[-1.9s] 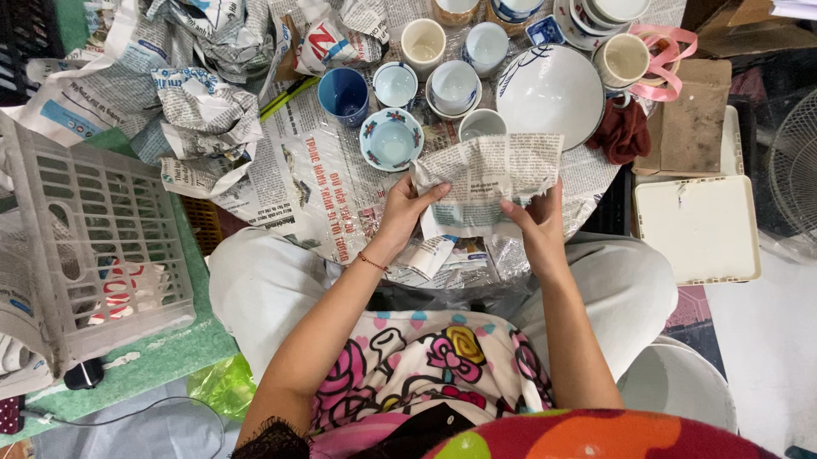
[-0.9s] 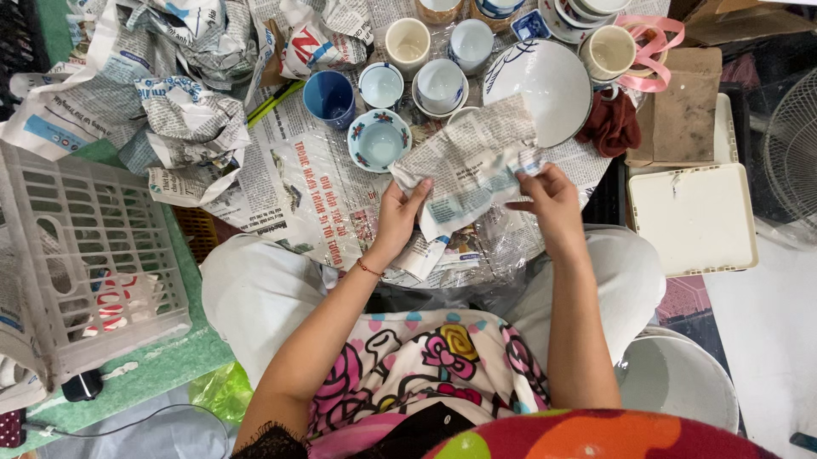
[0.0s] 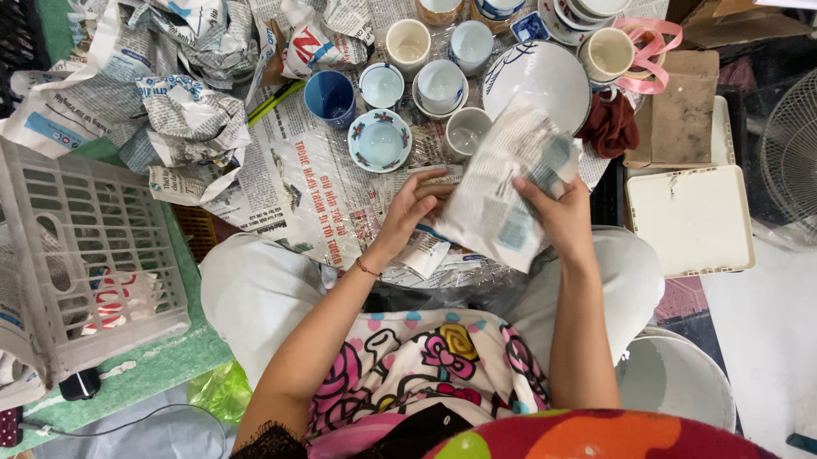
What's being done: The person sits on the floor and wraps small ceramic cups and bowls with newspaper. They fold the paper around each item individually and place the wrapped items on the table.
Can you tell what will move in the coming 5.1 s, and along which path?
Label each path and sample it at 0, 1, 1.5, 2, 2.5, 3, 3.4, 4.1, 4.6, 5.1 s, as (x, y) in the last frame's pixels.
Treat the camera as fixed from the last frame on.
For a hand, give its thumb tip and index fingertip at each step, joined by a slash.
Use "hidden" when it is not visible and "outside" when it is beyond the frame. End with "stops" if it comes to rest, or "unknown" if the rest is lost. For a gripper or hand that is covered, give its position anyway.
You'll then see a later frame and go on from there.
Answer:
newspaper piece with yellowish photo: (504, 185) (480, 216) (510, 179) (507, 170) (500, 177) (492, 209) (489, 211) (481, 197) (478, 187) (481, 189)
left hand: (435, 201)/(442, 177) (438, 198)/(445, 193) (457, 223)/(456, 178) (442, 201)/(448, 185) (432, 195)/(426, 192) (442, 205)/(433, 162) (436, 198)/(444, 190) (430, 187)/(447, 196) (431, 189)/(448, 204) (437, 191)/(453, 210)
right hand: (519, 183)/(529, 163) (531, 221)/(501, 213) (541, 176)/(534, 168) (537, 175)/(532, 171) (533, 179)/(530, 175) (524, 192)/(518, 184) (526, 215)/(502, 197) (523, 199)/(541, 147) (484, 232)/(496, 210) (492, 230)/(503, 217)

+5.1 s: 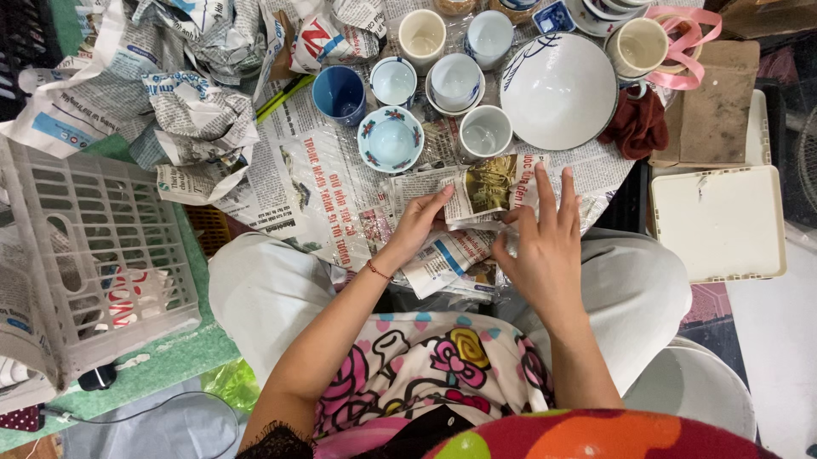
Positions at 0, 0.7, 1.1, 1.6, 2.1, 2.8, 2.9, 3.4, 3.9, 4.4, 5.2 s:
newspaper piece with yellowish photo: (492, 190) (501, 200) (493, 204) (564, 201) (454, 221) (447, 229) (449, 229) (460, 234) (455, 215) (486, 194) (452, 207)
stack of folded newspaper pieces: (449, 249) (449, 249) (449, 249) (449, 249) (449, 249) (431, 226) (433, 226) (435, 235) (435, 226) (466, 204) (444, 217)
left hand: (446, 191)/(462, 210) (463, 208)/(467, 204) (457, 208)/(453, 183) (475, 263)/(478, 244) (412, 209)/(419, 199) (427, 222)/(426, 200) (428, 222)/(427, 200) (410, 216)/(415, 192) (394, 191)/(402, 183) (385, 211)/(399, 184) (424, 219)/(393, 186)
right hand: (501, 234)/(514, 220) (552, 195)/(557, 158) (510, 199)/(519, 191) (561, 216)/(585, 210) (438, 280)/(427, 245) (474, 227)/(473, 234) (474, 222)/(470, 233) (472, 226)/(480, 210) (455, 216)/(465, 191) (479, 208)/(483, 184) (453, 212)/(486, 183)

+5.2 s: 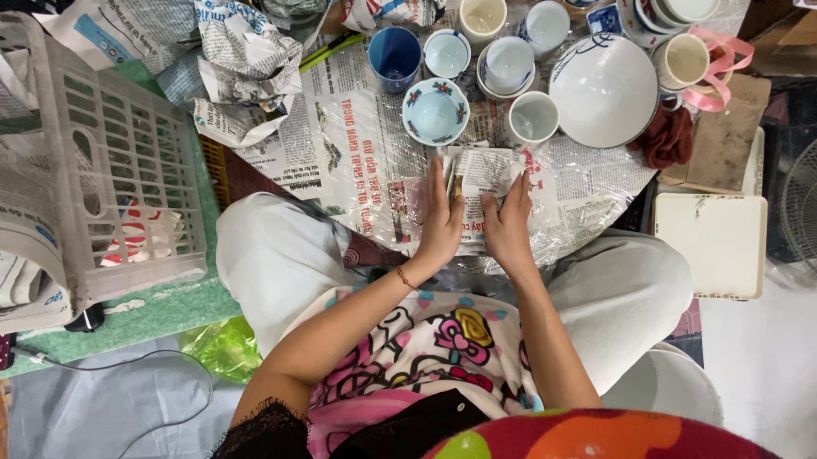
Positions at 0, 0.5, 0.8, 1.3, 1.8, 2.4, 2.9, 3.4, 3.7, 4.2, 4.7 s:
newspaper piece with yellowish photo: (485, 191) (473, 211) stops
stack of folded newspaper pieces: (475, 200) (461, 210) stops
white cylindrical patterned cup: (531, 119) (531, 119) (531, 119) (528, 123) (505, 184) (508, 189) (492, 193) (486, 187) (500, 191) stops
newspaper piece with blue headline: (245, 41) (245, 41) (245, 41) (245, 41) (245, 41) (245, 41) (245, 41) (245, 41) (245, 41) (245, 41) (227, 49)
left hand: (461, 198)/(436, 159) (482, 219)/(495, 180) (492, 242)/(499, 185) (490, 241)/(485, 178) (489, 240)/(467, 175) (480, 227)/(471, 149) (456, 227)/(475, 155) (444, 209)/(457, 140) (350, 111)/(348, 94) (227, 144)/(209, 136) (251, 124)/(258, 120)
right hand: (486, 196)/(521, 173) (492, 205)/(520, 168) (539, 179)/(546, 161) (495, 139)/(555, 94) (480, 199)/(546, 154) (478, 212)/(550, 155) (470, 217)/(505, 155) (456, 219)/(488, 144) (386, 132)/(398, 86) (265, 107)/(237, 65) (255, 99)/(241, 56)

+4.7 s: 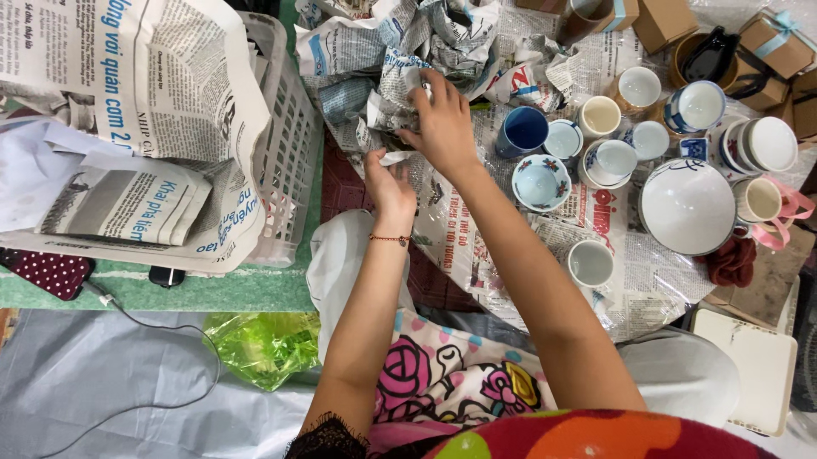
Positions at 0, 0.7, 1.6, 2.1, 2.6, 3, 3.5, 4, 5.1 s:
newspaper piece with blue headline: (401, 89) (405, 88) (512, 196) (494, 188) (524, 202) (551, 196) (547, 137) (547, 138) (579, 221)
tan patterned cup with white interior: hidden hidden hidden hidden hidden (576, 238) (692, 113) (668, 81) (691, 86)
left hand: (379, 151)/(382, 148) (387, 143)/(360, 135) (473, 158)/(526, 157) (458, 153)/(493, 149) (496, 167)/(529, 173) (519, 178)/(534, 167) (514, 147)/(497, 122) (507, 142)/(516, 135) (553, 191)/(554, 176)
right hand: (405, 133)/(414, 98) (424, 82)/(436, 70) (543, 199)/(561, 190) (485, 282)/(498, 273) (532, 244)/(538, 219) (558, 253)/(564, 232) (676, 147)/(686, 142) (651, 96)/(658, 93) (599, 240)/(622, 211)

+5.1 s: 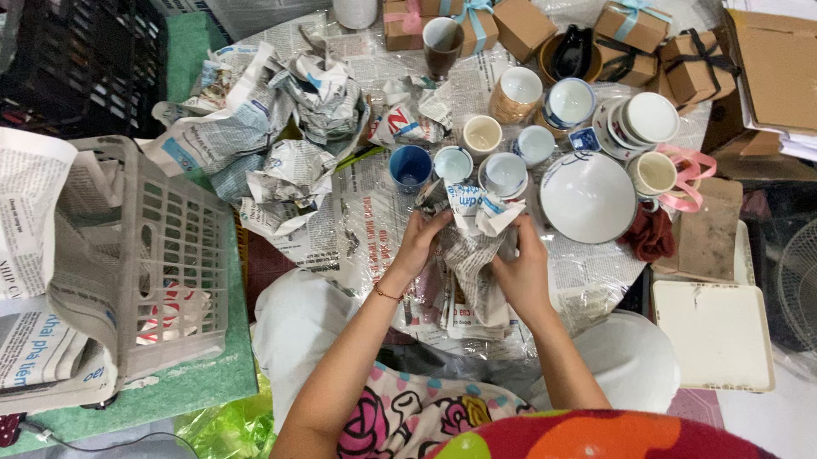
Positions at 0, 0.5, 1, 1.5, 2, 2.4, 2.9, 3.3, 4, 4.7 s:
newspaper piece with blue headline: (475, 236) (479, 228) (484, 262) (481, 253) (481, 240) (485, 226) (474, 213) (476, 222) (473, 225) (491, 233)
left hand: (444, 215)/(447, 198) (438, 224)/(434, 188) (425, 237)/(441, 186) (412, 212)/(419, 217) (436, 216)/(419, 165) (439, 222)/(441, 191) (431, 216)/(418, 168) (426, 221)/(421, 184) (426, 211)/(432, 186) (434, 233)/(440, 200)
right hand: (491, 251)/(500, 220) (513, 241)/(519, 213) (546, 245)/(566, 213) (541, 237)/(530, 241) (538, 224)/(557, 230) (504, 241)/(506, 219) (517, 235)/(513, 221) (520, 256)/(516, 251) (518, 234)/(514, 223) (544, 237)/(543, 210)

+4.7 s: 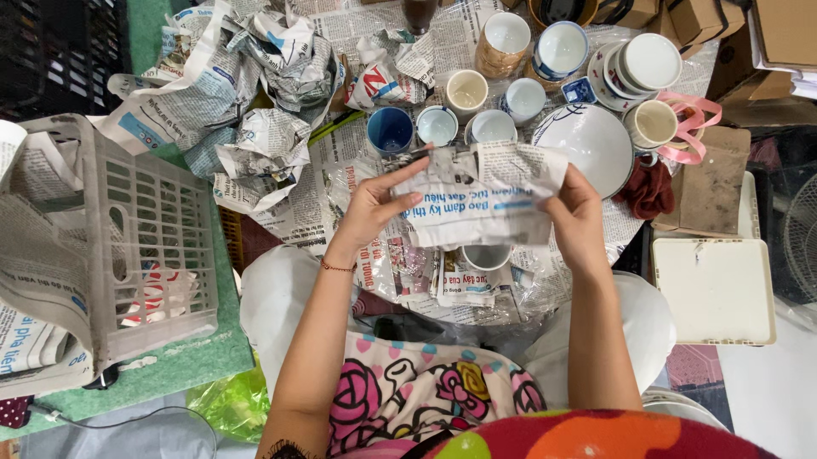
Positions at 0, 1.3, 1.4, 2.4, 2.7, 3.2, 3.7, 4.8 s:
white cylindrical patterned cup: (485, 254) (485, 254) (485, 254) (485, 254) (485, 254) (510, 240) (516, 234) (535, 191)
newspaper piece with blue headline: (480, 198) (520, 171) (510, 188) (467, 202) (436, 167) (460, 176) (468, 203) (485, 264)
left hand: (419, 200)/(424, 165) (400, 177)/(413, 202) (425, 189)/(432, 183) (434, 190)/(413, 137) (405, 169)/(409, 150) (434, 201)/(429, 155) (443, 226)/(445, 188) (478, 259)/(482, 246)
right hand: (537, 198)/(535, 169) (513, 200)/(522, 176) (505, 216)/(506, 189) (526, 212)/(505, 199) (474, 277)/(496, 197) (504, 272)/(505, 219) (509, 263)/(510, 208) (504, 209)/(520, 167)

